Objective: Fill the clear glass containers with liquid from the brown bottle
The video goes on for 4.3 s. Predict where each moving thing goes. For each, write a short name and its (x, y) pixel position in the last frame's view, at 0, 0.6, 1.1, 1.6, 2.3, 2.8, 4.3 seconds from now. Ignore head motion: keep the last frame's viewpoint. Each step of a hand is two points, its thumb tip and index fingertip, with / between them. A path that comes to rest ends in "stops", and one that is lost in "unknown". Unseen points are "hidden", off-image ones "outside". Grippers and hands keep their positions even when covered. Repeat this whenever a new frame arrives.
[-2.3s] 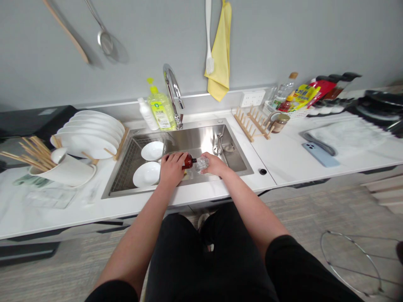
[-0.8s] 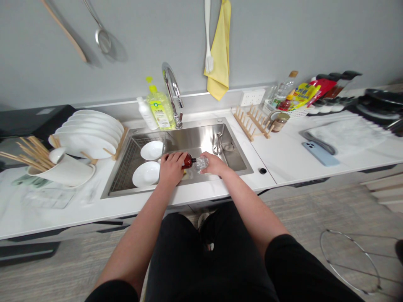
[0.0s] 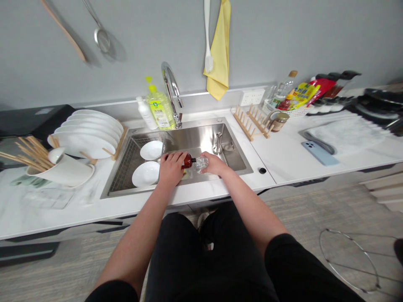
left hand: (182, 165)/(188, 153) (182, 165)/(188, 154) (182, 165)/(188, 153) (182, 165)/(188, 153) (182, 166)/(188, 153) (182, 165)/(188, 153) (186, 164)/(176, 150)

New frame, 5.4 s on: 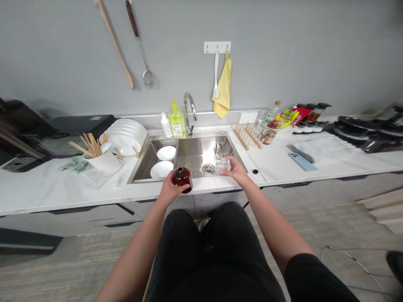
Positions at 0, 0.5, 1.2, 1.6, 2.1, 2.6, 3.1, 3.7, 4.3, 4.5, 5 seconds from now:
clear square container: (223, 166) (224, 179) (216, 197) (212, 204) (210, 207) (214, 208) (218, 221) (217, 229) (218, 233) (220, 232) (219, 236)
white pump cap with tube: (118, 180) (118, 180) (118, 180) (118, 180) (118, 180) (129, 182) (201, 209) (209, 216) (214, 227) (213, 223) (213, 227)
left hand: (190, 185)/(182, 170) (188, 185)/(178, 168) (212, 212)/(203, 186) (207, 215)/(202, 191) (120, 183)/(108, 179) (132, 186)/(125, 184) (202, 212)/(202, 206) (211, 220)/(214, 217) (214, 231)/(231, 215) (211, 226)/(225, 207) (218, 230)/(213, 198)
right hand: (219, 173)/(224, 160) (220, 185)/(225, 170) (212, 206)/(216, 184) (207, 215)/(211, 192) (207, 217)/(211, 195) (210, 219)/(213, 195) (210, 229)/(215, 202) (206, 234)/(210, 206) (207, 239)/(211, 208) (208, 238)/(212, 208) (208, 245)/(210, 211)

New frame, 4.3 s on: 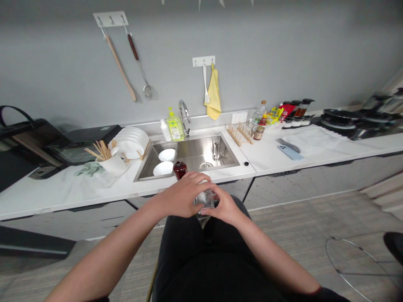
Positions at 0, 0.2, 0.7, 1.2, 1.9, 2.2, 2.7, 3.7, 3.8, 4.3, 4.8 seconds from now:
clear square container: (205, 200) (206, 200) (205, 202) (204, 200) (205, 196) (206, 196) (212, 189) (255, 149) stops
clear square container: (106, 182) (106, 182) (106, 182) (106, 182) (106, 182) (106, 182) (106, 182) (106, 182) (106, 182) (101, 179) (161, 191)
white pump cap with tube: (201, 196) (202, 195) (200, 197) (203, 194) (203, 190) (206, 191) (214, 184) (256, 147) stops
left hand: (203, 202)/(216, 189) (202, 200)/(212, 185) (206, 202)/(203, 179) (208, 203)/(198, 176) (207, 196)/(198, 177) (207, 196)/(203, 180) (210, 191)/(207, 176) (171, 190)/(172, 187) (145, 184)/(142, 183) (113, 177)/(99, 178) (160, 190)/(150, 182)
right hand: (199, 213)/(203, 190) (200, 212)/(203, 189) (200, 216)/(201, 191) (202, 215)/(204, 190) (202, 210)/(205, 186) (204, 211)/(206, 189) (212, 198)/(216, 181) (249, 151)/(264, 147) unknown

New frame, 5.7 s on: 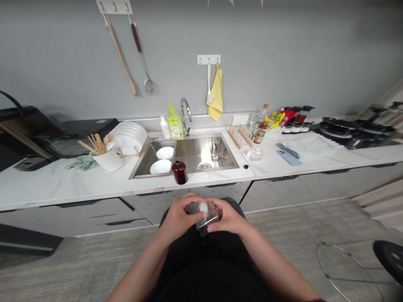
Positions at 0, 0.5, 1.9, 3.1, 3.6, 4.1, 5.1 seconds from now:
clear square container: (207, 217) (201, 207) (203, 205) (205, 202) (202, 200) (210, 187) (214, 185)
white pump cap with tube: (203, 207) (197, 200) (194, 190) (189, 189) (174, 195) (113, 183) (123, 181)
left hand: (206, 211)/(206, 203) (205, 208)/(200, 186) (195, 194)/(193, 184) (189, 189)/(188, 183) (173, 196)/(171, 193) (115, 182)/(111, 183) (121, 177)/(117, 180)
right hand: (207, 234)/(200, 204) (199, 224)/(198, 195) (198, 216)/(200, 194) (200, 212)/(203, 192) (200, 209)/(202, 189) (205, 192)/(211, 180) (210, 189)/(215, 178)

